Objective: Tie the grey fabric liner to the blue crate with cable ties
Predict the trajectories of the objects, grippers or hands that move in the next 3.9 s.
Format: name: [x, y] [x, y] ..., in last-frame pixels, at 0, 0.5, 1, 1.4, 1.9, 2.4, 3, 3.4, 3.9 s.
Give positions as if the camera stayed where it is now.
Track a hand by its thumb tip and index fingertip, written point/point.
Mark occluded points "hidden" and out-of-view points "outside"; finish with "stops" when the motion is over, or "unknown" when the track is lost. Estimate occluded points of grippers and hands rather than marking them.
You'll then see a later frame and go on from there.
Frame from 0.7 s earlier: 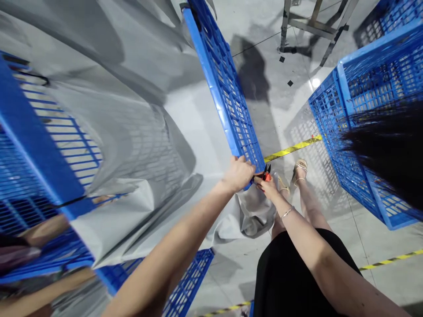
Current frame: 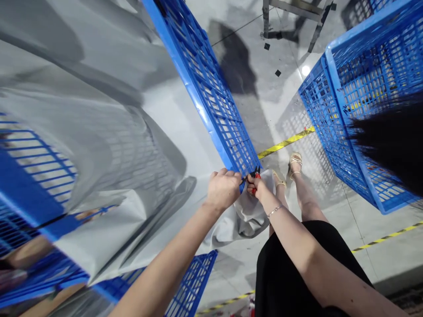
red-handled cutters: [255, 182] [258, 178] [256, 177] [259, 175] [261, 174] [257, 170] [261, 171] [258, 170] [256, 170]
black cable tie: [245, 180] [250, 184] [251, 184] [252, 184] [254, 184] [250, 178] [250, 179] [248, 174] [248, 173]
left hand: [239, 182]/[238, 184] [248, 174]/[246, 178] [250, 170]/[248, 171] [245, 174]/[244, 175] [247, 181]/[248, 179] [246, 180]/[249, 177] [245, 180]/[247, 181] [246, 178]/[249, 179] [245, 178]/[248, 175]
right hand: [242, 173]/[250, 178] [245, 173]/[251, 179] [242, 176]/[250, 181] [245, 173]/[250, 178] [248, 183]/[253, 179] [247, 181]/[253, 173] [249, 179]/[257, 174] stops

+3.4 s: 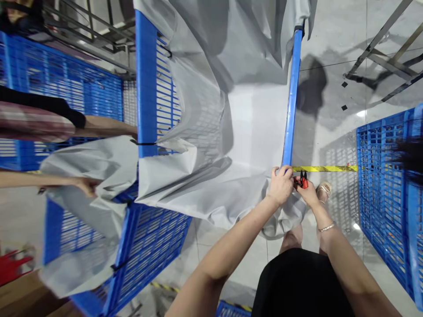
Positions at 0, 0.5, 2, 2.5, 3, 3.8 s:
black cable tie: [293, 179] [294, 178] hidden hidden [287, 182] [290, 186]
left hand: [292, 181]/[293, 183] [291, 181]/[293, 180] [294, 177]/[293, 181] [295, 179]/[292, 184] [297, 177]/[292, 177] [297, 173]/[294, 177]

